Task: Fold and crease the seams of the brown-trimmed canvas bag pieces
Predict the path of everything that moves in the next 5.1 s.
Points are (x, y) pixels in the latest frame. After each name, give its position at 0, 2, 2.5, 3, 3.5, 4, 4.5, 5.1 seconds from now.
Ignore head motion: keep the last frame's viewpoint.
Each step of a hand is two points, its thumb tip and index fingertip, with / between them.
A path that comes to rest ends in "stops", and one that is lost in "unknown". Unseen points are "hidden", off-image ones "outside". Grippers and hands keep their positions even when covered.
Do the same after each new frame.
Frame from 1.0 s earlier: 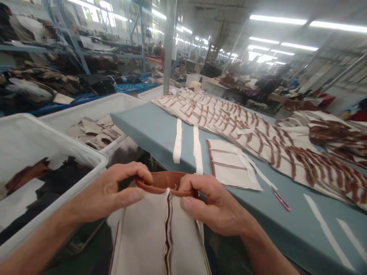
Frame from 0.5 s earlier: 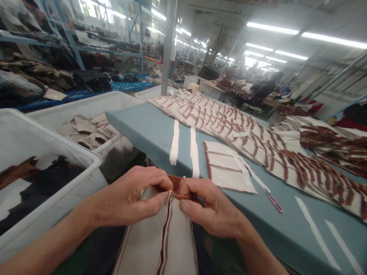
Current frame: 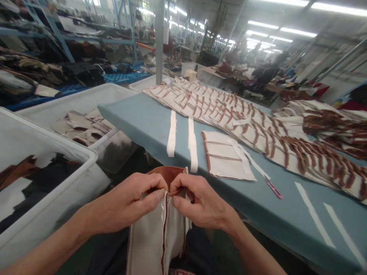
brown-trimmed canvas bag piece: (161, 225) (168, 232) (169, 235) (171, 234) (163, 233) (160, 237) (164, 231) (177, 222)
left hand: (164, 190)/(159, 205) (165, 196)/(166, 208) (161, 200)/(170, 202) (160, 203)/(171, 204) (167, 199)/(147, 218) (169, 204)/(153, 216) (171, 195)/(152, 216) (169, 242)/(154, 274)
right hand: (175, 199)/(174, 200) (176, 204)/(179, 207) (176, 201)/(178, 202) (174, 205)/(177, 205) (171, 208)/(174, 212) (166, 211)/(173, 212) (178, 202)/(184, 213) (187, 216)/(196, 218)

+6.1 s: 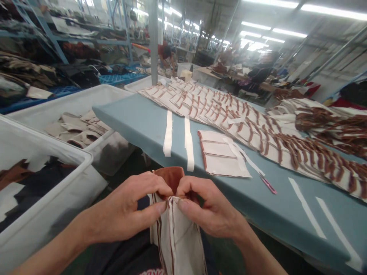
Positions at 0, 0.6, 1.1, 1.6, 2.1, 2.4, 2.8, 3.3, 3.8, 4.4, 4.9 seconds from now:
brown-trimmed canvas bag piece: (175, 225) (166, 220) (163, 219) (165, 224) (163, 229) (165, 229) (167, 226) (161, 228) (158, 231) (159, 230) (161, 225)
left hand: (164, 197)/(170, 206) (158, 196)/(160, 212) (164, 194)/(159, 210) (165, 205)/(160, 217) (161, 207)/(152, 224) (156, 202)/(155, 215) (162, 195)/(154, 209) (162, 195)/(149, 209) (156, 201)/(148, 214) (153, 197)/(151, 207) (153, 202)/(144, 217)
right hand: (177, 204)/(183, 209) (170, 206)/(175, 201) (162, 204)/(175, 200) (165, 205)/(174, 204) (163, 215)/(172, 215) (170, 207)/(174, 209) (167, 205)/(173, 207) (158, 207)/(171, 210) (156, 210)/(167, 214) (161, 202)/(171, 206) (158, 203)/(165, 207)

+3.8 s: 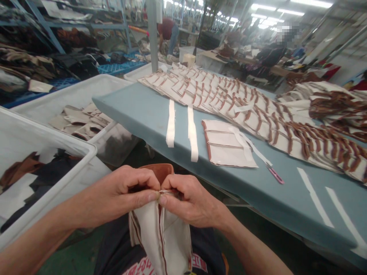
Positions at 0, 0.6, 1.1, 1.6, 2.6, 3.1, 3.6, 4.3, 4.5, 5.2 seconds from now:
brown-trimmed canvas bag piece: (162, 220) (163, 218) (165, 214) (171, 216) (175, 214) (173, 213) (172, 215) stops
left hand: (159, 191)/(151, 204) (155, 187)/(154, 197) (155, 192)/(148, 206) unknown
right hand: (159, 200)/(170, 203) (165, 192)/(175, 196) (161, 193)/(168, 196) (157, 193)/(173, 201) (165, 200)/(179, 205) (169, 193)/(179, 200) (164, 194)/(175, 199) (164, 192)/(172, 199) (162, 194)/(170, 201) (165, 193)/(172, 199)

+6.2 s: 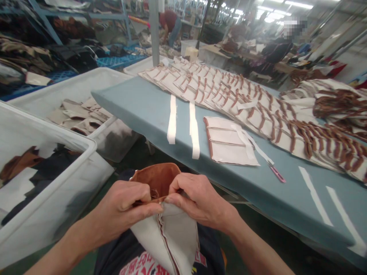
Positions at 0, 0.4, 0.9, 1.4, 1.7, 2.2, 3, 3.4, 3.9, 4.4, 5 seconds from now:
brown-trimmed canvas bag piece: (165, 220) (165, 221) (171, 218) (168, 213) (170, 213) (173, 218) (172, 218) (174, 218) (177, 219) (174, 219) (162, 218)
left hand: (162, 200)/(137, 213) (163, 197)/(144, 217) (171, 200)/(153, 214) (153, 193)/(136, 213) (150, 190)/(141, 205) (171, 191)/(167, 205) (171, 193)/(162, 207) (173, 188)/(163, 206) (176, 191)/(169, 210) (175, 193)/(164, 213) (159, 195)/(150, 217)
right hand: (163, 197)/(172, 201) (164, 200)/(174, 205) (172, 195)/(180, 204) (183, 190)/(188, 188) (183, 194)/(186, 185) (171, 207)/(184, 187) (169, 199)/(176, 186) (172, 197)/(176, 188) (180, 194)/(180, 192) (176, 199)/(184, 198) (156, 211)/(168, 202)

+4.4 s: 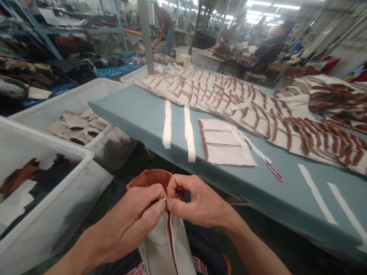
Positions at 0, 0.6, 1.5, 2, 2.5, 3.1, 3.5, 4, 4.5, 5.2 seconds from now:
brown-trimmed canvas bag piece: (163, 226) (150, 225) (141, 228) (147, 227) (152, 223) (153, 223) (152, 222) (151, 220) (152, 222) (153, 223)
left hand: (164, 199)/(154, 220) (148, 202)/(140, 224) (138, 201)/(130, 222) (147, 200)/(139, 218) (154, 193)/(153, 204) (152, 193)/(147, 204) (154, 193)/(148, 204) (156, 191)/(149, 200) stops
right hand: (166, 205)/(174, 204) (142, 219)/(158, 209) (143, 201)/(146, 211) (159, 196)/(159, 204) (162, 191)/(164, 196) (158, 196)/(162, 196) (151, 199)/(162, 196) (147, 196)/(161, 194) (152, 196)/(161, 195) (153, 195)/(162, 195)

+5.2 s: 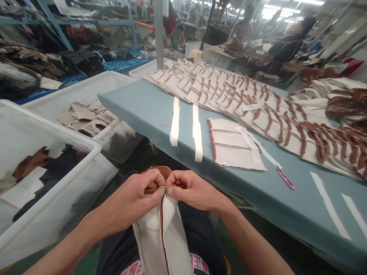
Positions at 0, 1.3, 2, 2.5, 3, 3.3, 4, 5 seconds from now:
left hand: (165, 188)/(159, 196) (164, 190)/(159, 200) (165, 189)/(161, 200) (164, 189)/(161, 198) (165, 188)/(160, 198) (164, 189)/(160, 198) (163, 189)/(158, 197) (161, 193)/(157, 205)

